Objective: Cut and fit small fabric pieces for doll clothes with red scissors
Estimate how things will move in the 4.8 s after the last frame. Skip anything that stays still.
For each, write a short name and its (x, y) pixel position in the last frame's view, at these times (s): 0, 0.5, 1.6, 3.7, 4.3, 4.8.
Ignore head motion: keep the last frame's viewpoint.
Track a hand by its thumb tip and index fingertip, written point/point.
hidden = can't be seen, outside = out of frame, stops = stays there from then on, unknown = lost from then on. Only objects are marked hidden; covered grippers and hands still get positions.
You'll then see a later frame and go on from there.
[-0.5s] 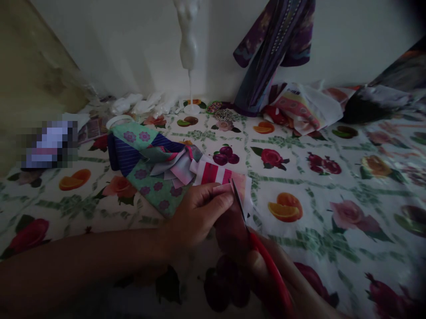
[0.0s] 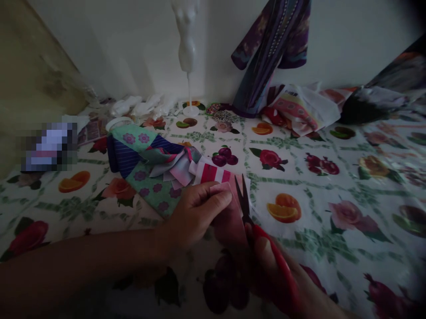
red-handled scissors: (259, 233) (264, 227) (253, 239) hidden (253, 237) (257, 231)
left hand: (232, 191)/(229, 213) (233, 193)/(232, 212) (231, 195)/(224, 206) (233, 196)/(218, 209) (236, 195)/(222, 209) (236, 199)/(223, 212)

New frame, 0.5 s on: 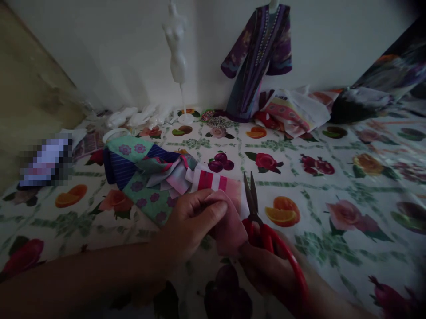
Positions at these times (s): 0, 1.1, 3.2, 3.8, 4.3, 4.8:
red-handled scissors: (262, 233) (251, 246) hidden (250, 244) (254, 238) (258, 231)
small pink fabric piece: (228, 225) (225, 232) (224, 233) (226, 232) (226, 233) (229, 231)
left hand: (228, 200)/(228, 220) (226, 202)/(220, 214) (228, 203)/(214, 216) (231, 202)/(218, 217) stops
right hand: (234, 245)/(251, 268) (245, 273)/(228, 247) unknown

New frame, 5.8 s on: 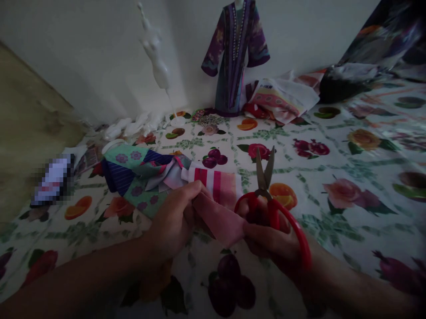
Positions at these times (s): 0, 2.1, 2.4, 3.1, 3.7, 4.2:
red-handled scissors: (268, 206) hidden hidden (239, 235) (234, 234) (238, 234)
left hand: (205, 180)/(211, 204) (217, 196)/(214, 206) (218, 199)/(213, 209) stops

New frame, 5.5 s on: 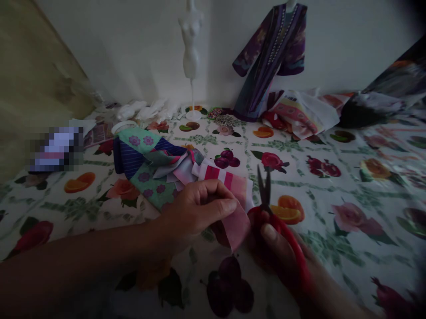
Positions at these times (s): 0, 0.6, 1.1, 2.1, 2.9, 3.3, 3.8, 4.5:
red-handled scissors: hidden (277, 214) (270, 224) (257, 235) (254, 236) (253, 235) (273, 217) (279, 213)
small pink fabric piece: (236, 223) (242, 221) (243, 232) (231, 217) (230, 218) (230, 218) (232, 216) (241, 223)
left hand: (240, 200)/(232, 209) (235, 198)/(244, 200) (236, 196)/(230, 203) (238, 200)/(232, 206) (237, 202)/(231, 205) (235, 203)/(230, 206) (239, 202)/(235, 207) (231, 195)/(223, 197)

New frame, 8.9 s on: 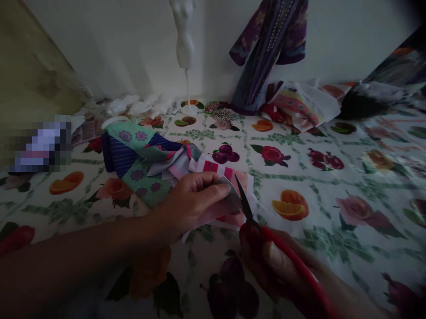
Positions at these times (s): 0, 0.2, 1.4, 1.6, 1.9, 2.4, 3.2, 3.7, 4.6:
left hand: (239, 185)/(237, 198) (245, 190)/(239, 200) (244, 193)/(236, 201) (246, 195)/(238, 204) (241, 197)/(235, 205) (244, 198)/(236, 206) (236, 193)/(236, 205) (236, 193)/(233, 205) (236, 195)/(230, 208)
right hand: (258, 244)/(251, 265) (254, 244)/(247, 269) (254, 249)/(237, 248) (255, 246)/(241, 259) (252, 251)/(247, 272) (249, 249)/(247, 269) (245, 249)/(244, 269) (246, 249)/(244, 265) (244, 250)/(250, 269)

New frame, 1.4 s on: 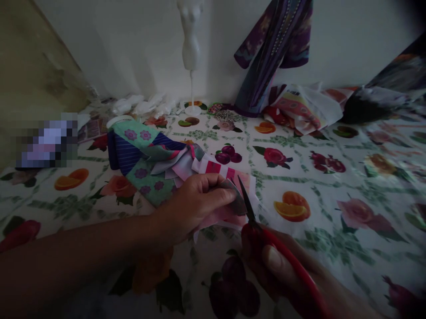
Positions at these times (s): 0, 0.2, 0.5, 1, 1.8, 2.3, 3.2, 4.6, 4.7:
left hand: (248, 192)/(240, 200) (250, 194)/(241, 203) (245, 196)/(239, 204) (248, 198)/(240, 205) (240, 192)/(239, 204) (240, 192)/(236, 204) (240, 194)/(233, 207) stops
right hand: (257, 247)/(238, 248) (257, 245)/(243, 258) (255, 249)/(249, 270) (252, 246)/(249, 267) (249, 247)/(246, 267) (249, 247)/(246, 263) (247, 248)/(252, 267) (245, 247)/(259, 270) (246, 248)/(258, 269)

